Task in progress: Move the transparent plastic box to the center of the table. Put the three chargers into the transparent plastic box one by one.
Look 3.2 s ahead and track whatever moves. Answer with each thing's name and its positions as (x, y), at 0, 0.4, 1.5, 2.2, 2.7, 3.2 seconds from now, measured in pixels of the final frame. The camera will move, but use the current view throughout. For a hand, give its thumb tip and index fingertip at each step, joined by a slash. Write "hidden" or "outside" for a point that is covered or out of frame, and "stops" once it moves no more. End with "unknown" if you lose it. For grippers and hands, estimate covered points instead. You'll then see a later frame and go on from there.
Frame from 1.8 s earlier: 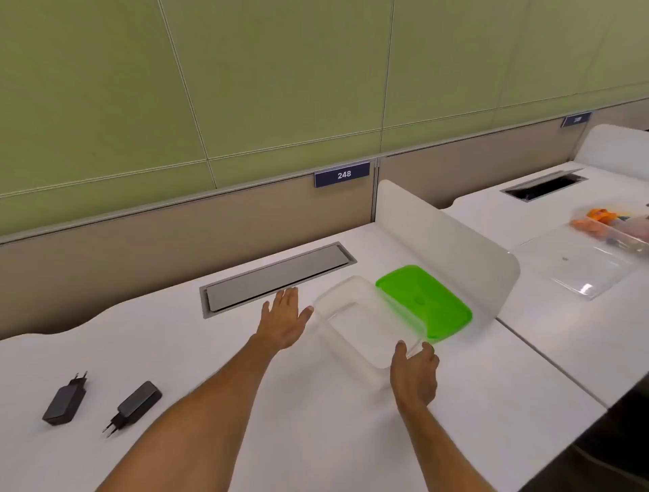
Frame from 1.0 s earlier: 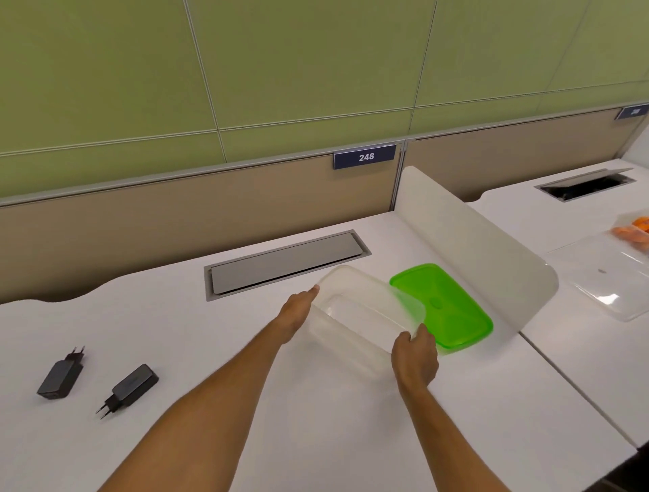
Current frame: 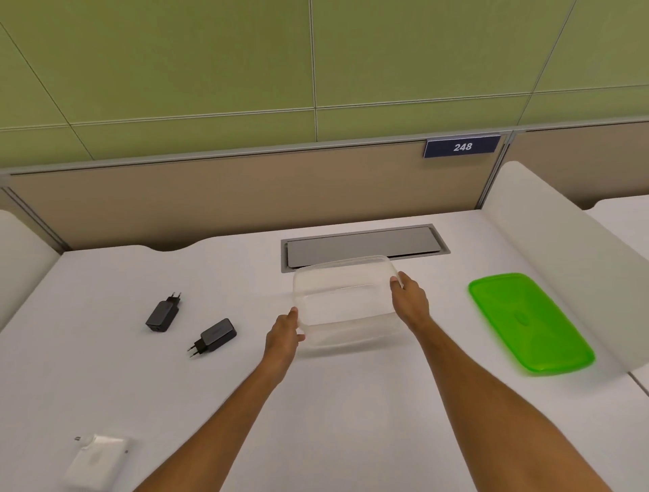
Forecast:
black charger: (216, 336) (216, 336) (216, 336) (208, 340) (209, 311) (313, 263)
left hand: (292, 310)/(300, 322) (289, 315)/(298, 325) (257, 389)/(244, 360) stops
right hand: (397, 279)/(397, 280) (390, 284)/(401, 279) (236, 348)/(225, 321) (224, 342)/(211, 323) (219, 316)/(219, 298) (312, 274)/(325, 268)

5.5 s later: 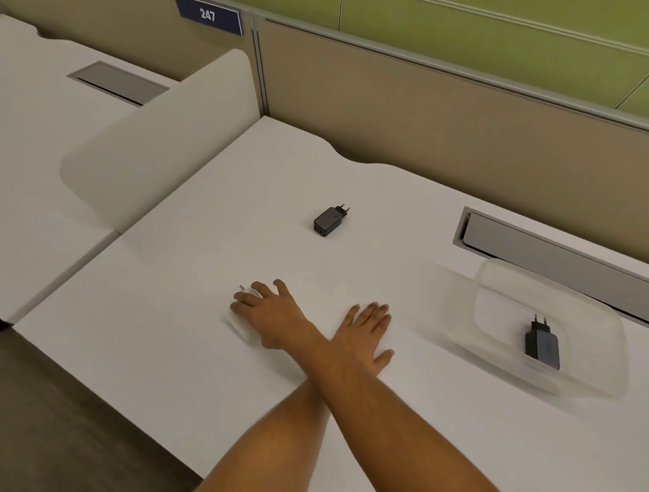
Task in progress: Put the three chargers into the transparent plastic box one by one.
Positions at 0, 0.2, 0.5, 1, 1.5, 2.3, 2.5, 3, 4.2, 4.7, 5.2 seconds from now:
black charger: (330, 220) (330, 220) (330, 220) (330, 220) (330, 220) (330, 220) (330, 220) (330, 220) (330, 233) (348, 244) (388, 276)
white square charger: (243, 317) (243, 317) (244, 321) (344, 263) (508, 275) (492, 320) (495, 329) stops
right hand: (265, 327)/(237, 300) (262, 323)/(235, 298) (263, 323)/(237, 294) (353, 285)/(354, 236) (488, 287)/(534, 270) (475, 317)/(506, 319) (510, 280)/(532, 284) (404, 240)/(409, 235) (344, 242)/(331, 218) (366, 263)/(349, 241) (398, 288)/(399, 272)

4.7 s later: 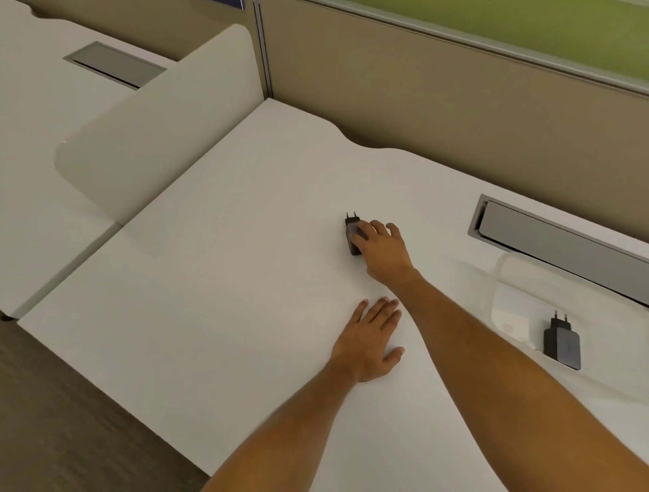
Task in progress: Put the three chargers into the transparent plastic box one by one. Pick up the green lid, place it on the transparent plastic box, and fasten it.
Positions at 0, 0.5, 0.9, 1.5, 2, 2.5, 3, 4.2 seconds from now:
black charger: (355, 235) (397, 270) (405, 273) (532, 231) (532, 294) (516, 297) (524, 298) (524, 298)
left hand: (401, 345)/(395, 307) (403, 346)/(398, 306) (403, 345)/(398, 306) (402, 345)/(397, 308) (402, 345)/(397, 307) (401, 345)/(397, 308) (401, 347)/(397, 310) (429, 345)/(421, 306)
right hand: (374, 257)/(356, 233) (408, 283)/(409, 266) (417, 283)/(424, 270) (548, 254)/(555, 231) (547, 313)/(551, 298) (544, 309)/(544, 284) outside outside

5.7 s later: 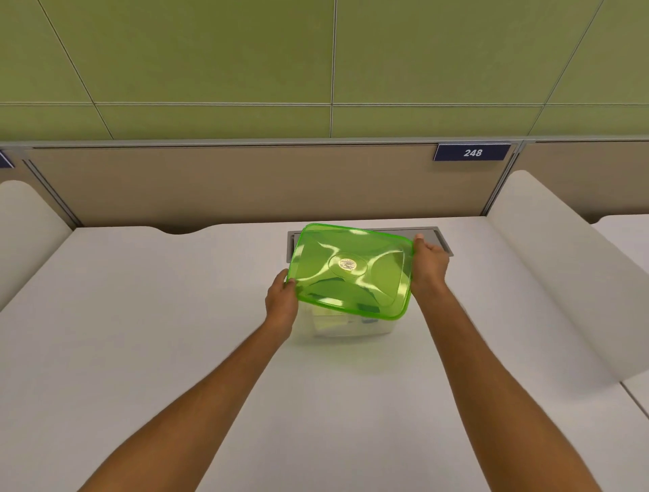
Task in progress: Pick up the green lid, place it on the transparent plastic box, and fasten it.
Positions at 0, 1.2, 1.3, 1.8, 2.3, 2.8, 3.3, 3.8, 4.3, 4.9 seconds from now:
left hand: (291, 285)/(298, 274) (302, 307)/(297, 297) (302, 302)/(297, 295) (304, 261)/(308, 261) (303, 259)/(296, 256) (334, 266)/(325, 254) (338, 269)/(330, 252) stops
right hand: (414, 236)/(409, 244) (389, 268)/(396, 257) (390, 268)/(396, 257) (389, 268)/(398, 257) (388, 268)/(398, 258) (386, 252)/(392, 267) (385, 250)/(391, 261) (384, 248)/(391, 261) (389, 250)/(398, 269) (402, 272)/(408, 296)

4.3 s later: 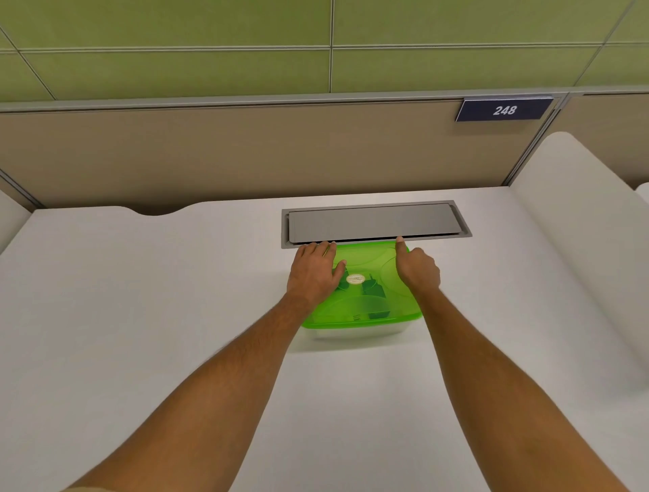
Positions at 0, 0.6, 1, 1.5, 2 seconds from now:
right hand: (402, 237)/(411, 257) (417, 265)/(422, 290) (400, 237)/(401, 250) (386, 234)/(396, 240) (387, 234)/(398, 239)

